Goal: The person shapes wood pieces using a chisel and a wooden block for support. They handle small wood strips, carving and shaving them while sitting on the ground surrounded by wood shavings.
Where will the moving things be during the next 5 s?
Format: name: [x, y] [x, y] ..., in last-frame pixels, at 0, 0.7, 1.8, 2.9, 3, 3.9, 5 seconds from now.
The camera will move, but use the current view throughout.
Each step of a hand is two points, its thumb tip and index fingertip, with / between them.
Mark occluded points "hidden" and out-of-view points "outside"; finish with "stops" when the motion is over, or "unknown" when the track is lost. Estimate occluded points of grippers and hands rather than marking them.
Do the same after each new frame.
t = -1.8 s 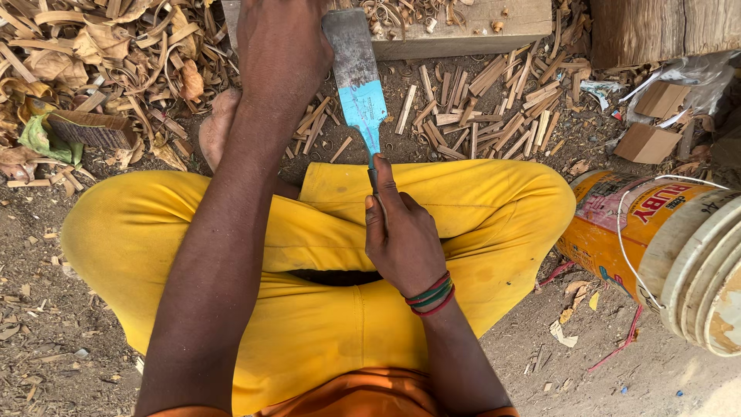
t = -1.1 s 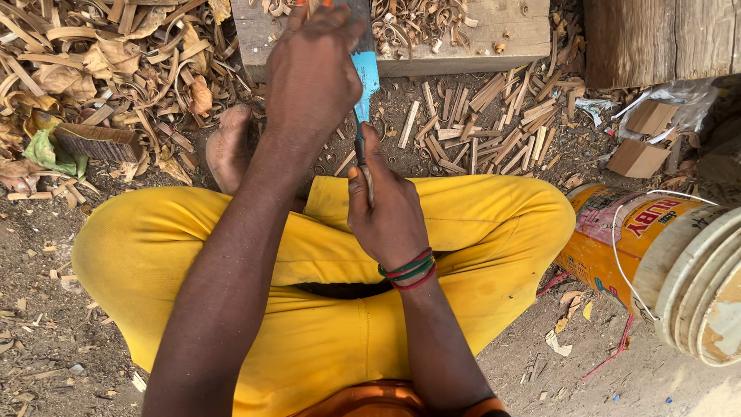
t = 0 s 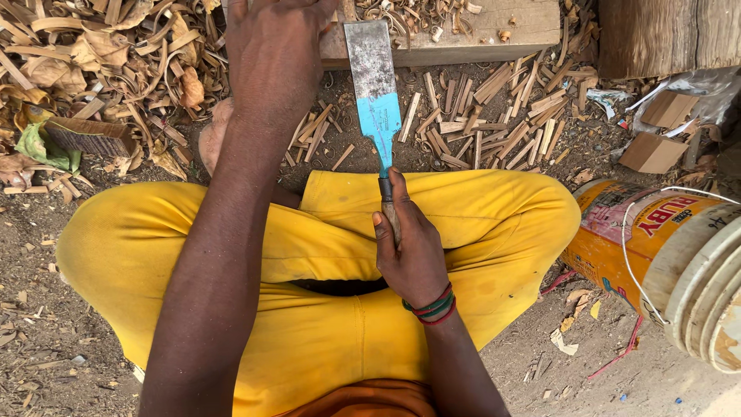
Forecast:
wide chisel with blue-painted blade: [381, 130] [365, 129] [337, 62] [368, 114] [368, 103] [410, 133] [383, 130]
left hand: [301, 34]/outside [303, 42]/[318, 5] [319, 40]/outside [349, 72]/[356, 45] [348, 70]/[355, 42] [336, 37]/[339, 14] [337, 33]/[342, 14]
right hand: [378, 216]/[395, 169] [370, 217]/[380, 169] [326, 141]/[338, 89] [360, 200]/[371, 152] [357, 189]/[366, 138] [391, 209]/[413, 169] [374, 212]/[396, 165]

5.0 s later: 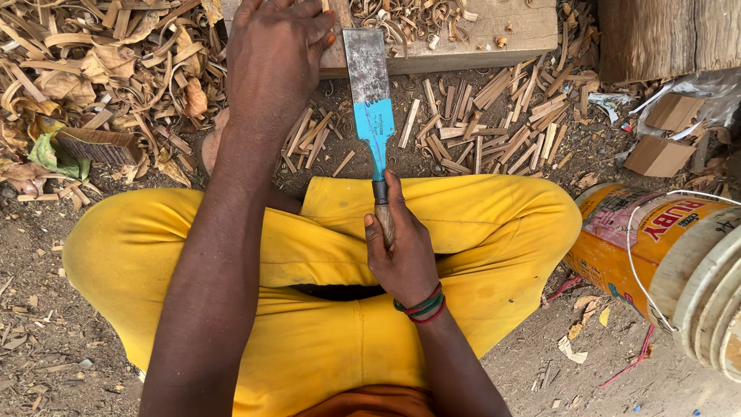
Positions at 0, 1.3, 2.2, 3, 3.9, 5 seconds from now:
wide chisel with blue-painted blade: [377, 134] [372, 138] [358, 132] [357, 107] [374, 136] [360, 115]
left hand: [330, 39]/[334, 20] [302, 49]/[329, 18] [310, 45]/[329, 10] [331, 68]/[333, 29] [302, 39]/[306, 16] [339, 73]/[336, 44]
right hand: [370, 218]/[391, 170] [370, 223]/[386, 180] [363, 222]/[373, 176] [350, 199]/[361, 144] [377, 222]/[390, 177] [351, 204]/[358, 151]

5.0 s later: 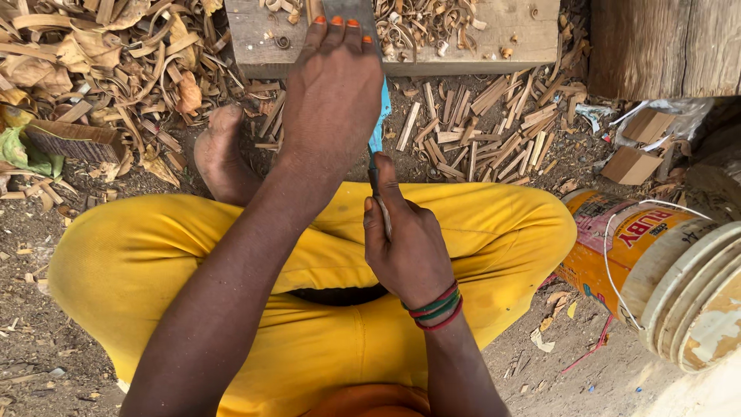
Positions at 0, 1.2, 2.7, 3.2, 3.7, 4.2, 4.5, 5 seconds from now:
wide chisel with blue-painted blade: [381, 111] [390, 133] [377, 139] [371, 131] [364, 100] [414, 119] [387, 140] [385, 133]
left hand: [358, 64]/[356, 32] [334, 36]/[345, 18] [321, 37]/[326, 11] [318, 37]/[333, 6] [354, 50]/[352, 37] [310, 20]/[303, 21] [323, 40]/[329, 18] [321, 39]/[324, 21]
right hand: [370, 205]/[380, 150] [385, 218]/[401, 175] [385, 228]/[396, 184] [379, 226]/[389, 176] [361, 194]/[373, 139] [407, 207]/[422, 162] [393, 229]/[402, 188] [389, 220]/[398, 176]

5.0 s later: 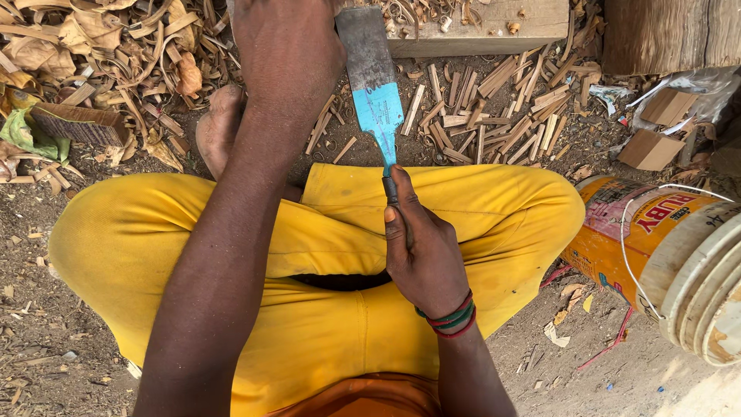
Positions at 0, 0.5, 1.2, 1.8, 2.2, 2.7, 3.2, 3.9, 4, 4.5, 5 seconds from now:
wide chisel with blue-painted blade: [381, 120] [380, 113] [369, 64] [365, 83] [371, 89] [361, 86] [361, 82] [435, 106] [422, 123] [396, 125] [399, 136]
left hand: [316, 26]/[318, 6] [356, 62]/[353, 37] outside [327, 211]/[319, 210] [335, 259]/[326, 259] [346, 271]/[333, 272] [353, 238]/[337, 240] [317, 5]/outside [323, 12]/outside [335, 24]/outside [325, 16]/outside
right hand: [387, 210]/[396, 165] [377, 206]/[387, 156] [368, 163]/[379, 107] [359, 177]/[376, 125] [359, 176]/[379, 124] [355, 178]/[371, 125] [356, 177]/[374, 124] [410, 207]/[437, 156] [406, 216]/[430, 170] [394, 216]/[410, 171] [401, 226]/[417, 184]

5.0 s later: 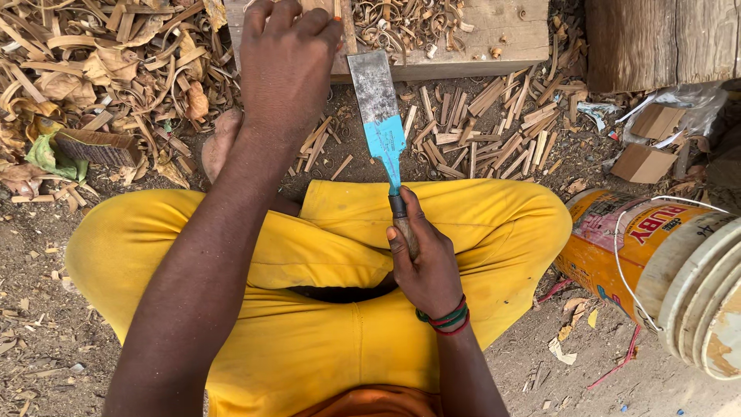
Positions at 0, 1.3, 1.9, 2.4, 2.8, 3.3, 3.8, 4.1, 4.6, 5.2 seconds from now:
wide chisel with blue-painted blade: [387, 146] [371, 134] [366, 114] [350, 99] [400, 138] [378, 141] [379, 137] [380, 141] [374, 139] [367, 128]
left hand: [318, 42]/[330, 27] [312, 48]/[326, 21] [343, 77]/[341, 57] [323, 58]/[339, 27] [327, 61]/[345, 41] [323, 52]/[335, 31] [322, 49]/[334, 26] [313, 50]/[334, 21] [315, 46]/[321, 20] [342, 80]/[336, 59]
right hand: [391, 230]/[405, 190] [377, 223]/[387, 175] [362, 205]/[376, 153] [342, 188]/[354, 132] [386, 213]/[405, 172] [374, 221]/[390, 179] [374, 222]/[391, 176] [377, 224]/[393, 181] [374, 225]/[389, 180] [361, 218]/[373, 164]

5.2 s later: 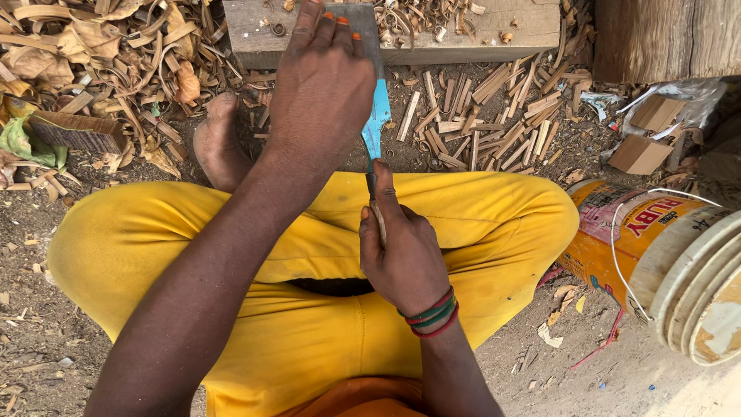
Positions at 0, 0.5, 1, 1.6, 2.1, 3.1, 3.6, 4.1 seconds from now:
wide chisel with blue-painted blade: [375, 117] [367, 82] [395, 136] [396, 134] [394, 134] [387, 133] [378, 108] [369, 84]
left hand: [348, 63]/[343, 40] [334, 35]/[352, 3] [328, 44]/[352, 14] [321, 35]/[346, 13] [343, 33]/[351, 15] [322, 29]/[330, 7] [347, 61]/[349, 39] [334, 50]/[355, 16]
right hand: [367, 214]/[382, 158] [355, 181]/[370, 125] [386, 223]/[403, 181] [385, 221]/[403, 177] [384, 221]/[405, 174] [386, 226]/[400, 174] [369, 205]/[385, 145] [356, 183]/[369, 120]

